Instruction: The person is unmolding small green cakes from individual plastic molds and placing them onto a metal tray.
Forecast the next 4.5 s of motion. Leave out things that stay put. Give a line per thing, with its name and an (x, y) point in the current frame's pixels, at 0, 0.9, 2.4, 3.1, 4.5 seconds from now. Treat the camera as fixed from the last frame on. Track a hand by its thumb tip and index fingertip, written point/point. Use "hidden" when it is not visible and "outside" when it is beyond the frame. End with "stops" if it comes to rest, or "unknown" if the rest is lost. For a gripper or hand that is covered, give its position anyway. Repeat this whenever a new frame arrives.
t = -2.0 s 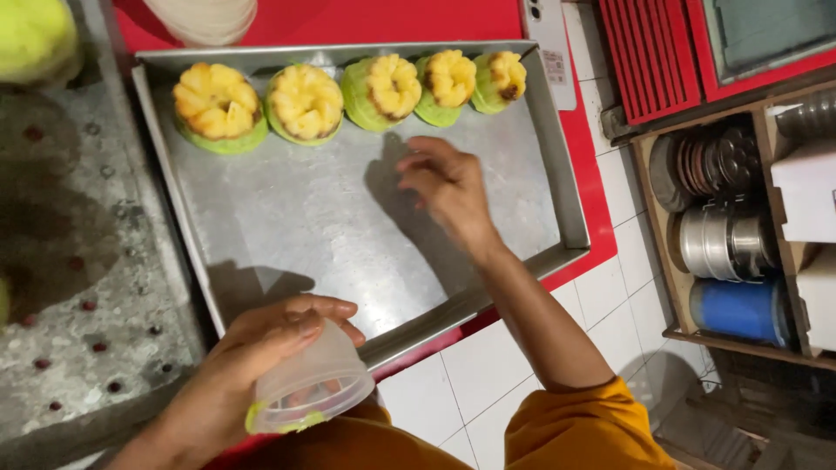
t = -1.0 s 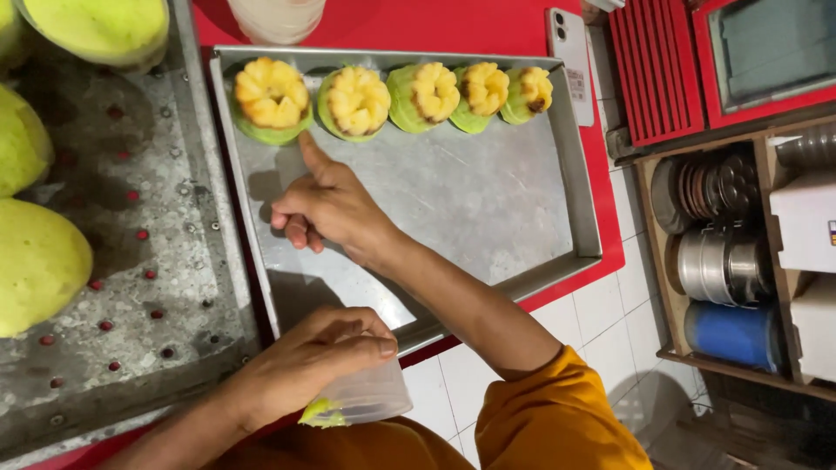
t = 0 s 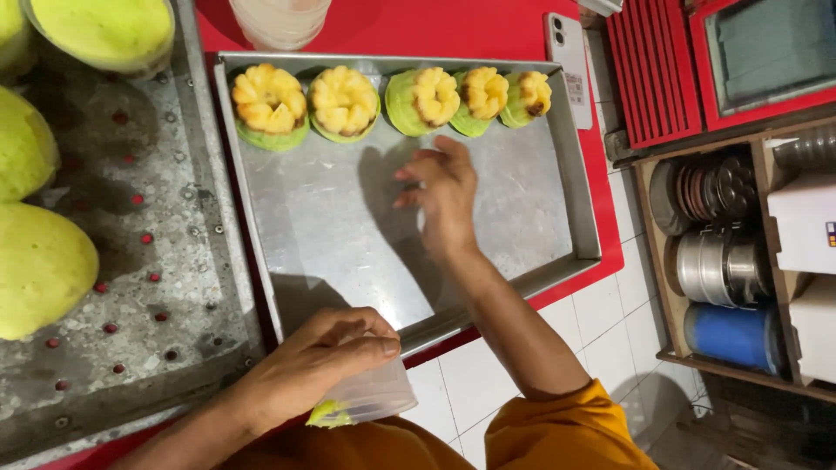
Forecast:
clear plastic mold with green residue: (364, 390) (360, 390) (348, 304) outside outside
left hand: (396, 343)/(388, 364) (382, 340)/(391, 342) (293, 258)/(334, 256) (326, 276)/(388, 287) outside
right hand: (410, 165)/(428, 140) (475, 150)/(490, 116) (372, 355)/(337, 224) (241, 46)/outside outside

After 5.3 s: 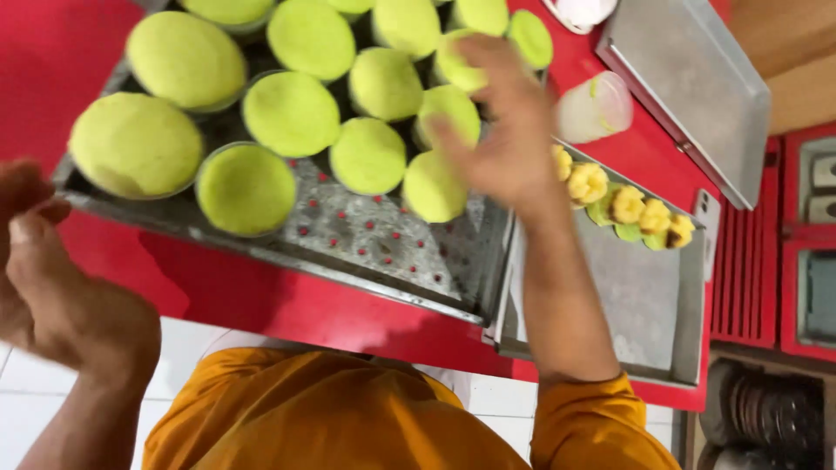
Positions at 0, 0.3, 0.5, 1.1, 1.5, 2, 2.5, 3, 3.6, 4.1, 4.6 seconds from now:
small clear plastic mold: (510, 97) (510, 97) (510, 97) (510, 97) (507, 91) (458, 314) (492, 359) (512, 368) (517, 368) (527, 366) (540, 353)
small green cake with yellow-brown top: (516, 91) (516, 91) (516, 91) (516, 91) (510, 84) (474, 317) (500, 363) (520, 373) (522, 372) (515, 381) (543, 363)
left hand: (26, 233)/(23, 176) outside outside/(1, 192) (42, 227)/(77, 193) (231, 247)/(223, 197) (436, 242)/(468, 267) (490, 312)/(511, 325) (511, 315)/(530, 343) (511, 323)/(529, 339) (526, 336)/(530, 351) (527, 314)/(539, 330)
right hand: (435, 121)/(444, 53) (189, 223)/(69, 117) (180, 196)/(56, 105) (521, 95)/(558, 26) (493, 103)/(542, 36) (472, 350)/(500, 262) (503, 408)/(524, 355) (534, 442)/(549, 420) (507, 414)/(550, 367) (532, 419)/(512, 390) (520, 416)/(572, 368)

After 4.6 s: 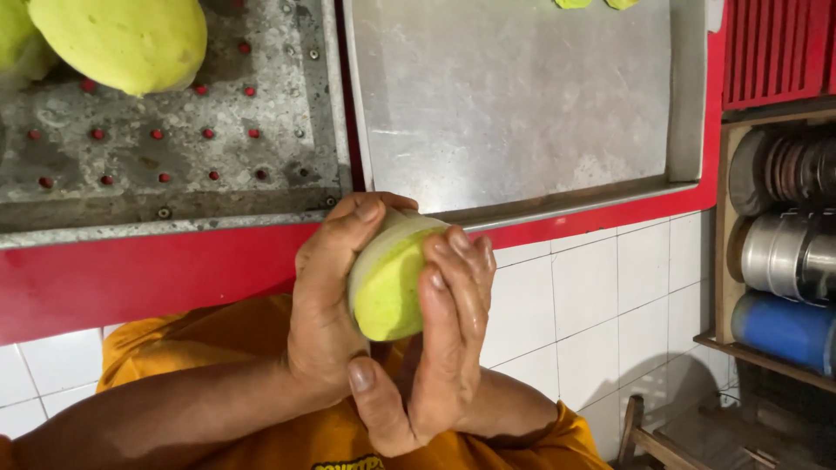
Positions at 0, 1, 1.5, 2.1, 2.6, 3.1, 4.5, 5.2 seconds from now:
small clear plastic mold: (395, 268) (424, 240) (518, 210) (529, 217) (423, 194) (465, 239) (377, 172) (401, 160)
small green cake with yellow-brown top: (392, 285) (444, 246) (521, 210) (532, 217) (543, 174) (558, 188) outside outside
left hand: (371, 210)/(404, 225) (442, 223)/(435, 168) (612, 292)/(624, 219) (607, 250)/(624, 203) (440, 127)/(460, 124) (517, 182)/(558, 171) (415, 149)/(439, 138) (368, 39)/(447, 74)
right hand: (371, 371)/(436, 280) (528, 300)/(510, 215) (513, 200)/(462, 181) (522, 176)/(488, 148) (598, 189)/(568, 131) (560, 246)/(621, 138) (655, 1)/outside (472, 82)/(450, 30)

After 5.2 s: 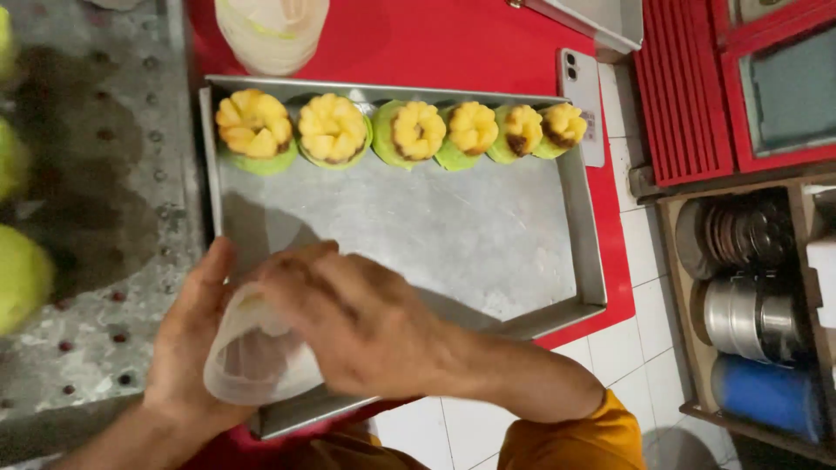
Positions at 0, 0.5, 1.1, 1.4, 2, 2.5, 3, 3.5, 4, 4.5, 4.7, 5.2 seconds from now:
small clear plastic mold: (265, 345) (392, 25) (323, 66) stops
green cake with yellow flower top: hidden outside outside outside (144, 392) (184, 423) (195, 419) (210, 420) (190, 436) (196, 456) (207, 443) outside
left hand: (224, 243)/(318, 252) (181, 463)/(210, 371) outside outside outside outside outside outside/(126, 441) outside outside (37, 462)/(100, 456) outside
right hand: (305, 295)/(274, 259) (403, 13)/(416, 24) (344, 186)/(330, 148) (66, 443)/(46, 377) outside outside outside outside outside outside outside outside

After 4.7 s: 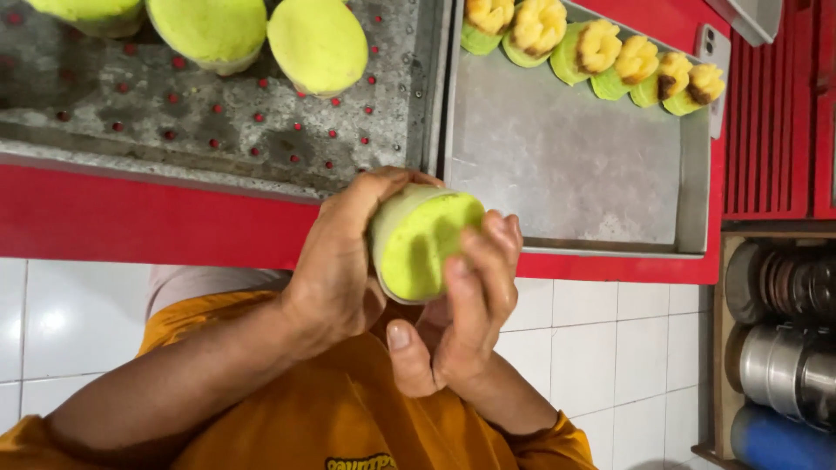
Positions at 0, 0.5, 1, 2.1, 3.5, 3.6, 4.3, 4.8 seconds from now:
clear plastic mold: (418, 242) (404, 245) (414, 228) (511, 166) (502, 79) (500, 79) (499, 75) (582, 58)
green cake with yellow flower top: (426, 245) (401, 254) (421, 233) (511, 166) (502, 78) (501, 79) (493, 78) (493, 78)
left hand: (400, 175)/(430, 187) (385, 174)/(424, 196) (406, 167)/(423, 174) (522, 214)/(493, 147) (489, 188)/(478, 190) (488, 193)/(477, 191) (486, 198)/(474, 196) (480, 188)/(473, 191)
right hand: (402, 324)/(447, 261) (382, 312)/(416, 237) (502, 269)/(499, 201) (552, 157)/(521, 144) (488, 78)/(509, 65) (488, 77)/(516, 59) (486, 83)/(534, 54) (589, 55)/(587, 60)

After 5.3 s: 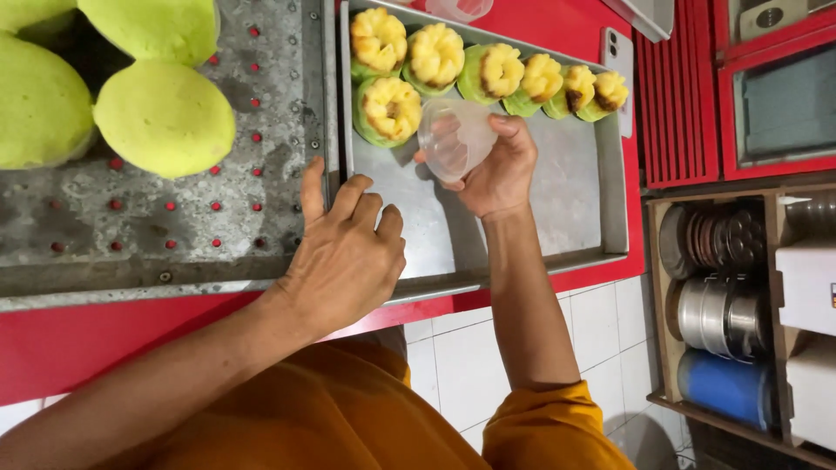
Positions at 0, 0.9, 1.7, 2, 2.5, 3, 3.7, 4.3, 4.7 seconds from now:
clear plastic mold: (457, 137) (568, 5) outside outside outside outside outside hidden hidden
green cake in plastic mold: hidden hidden hidden outside outside outside (162, 428) (316, 422) (333, 409)
left hand: (389, 236)/(375, 238) (401, 244)/(389, 234) (403, 258)/(396, 233) (352, 286)/(367, 255) outside unknown
right hand: (492, 118)/(444, 116) (601, 15)/outside outside (354, 10)/outside outside outside outside/(128, 430) outside/(322, 436) (343, 463)/(304, 451)

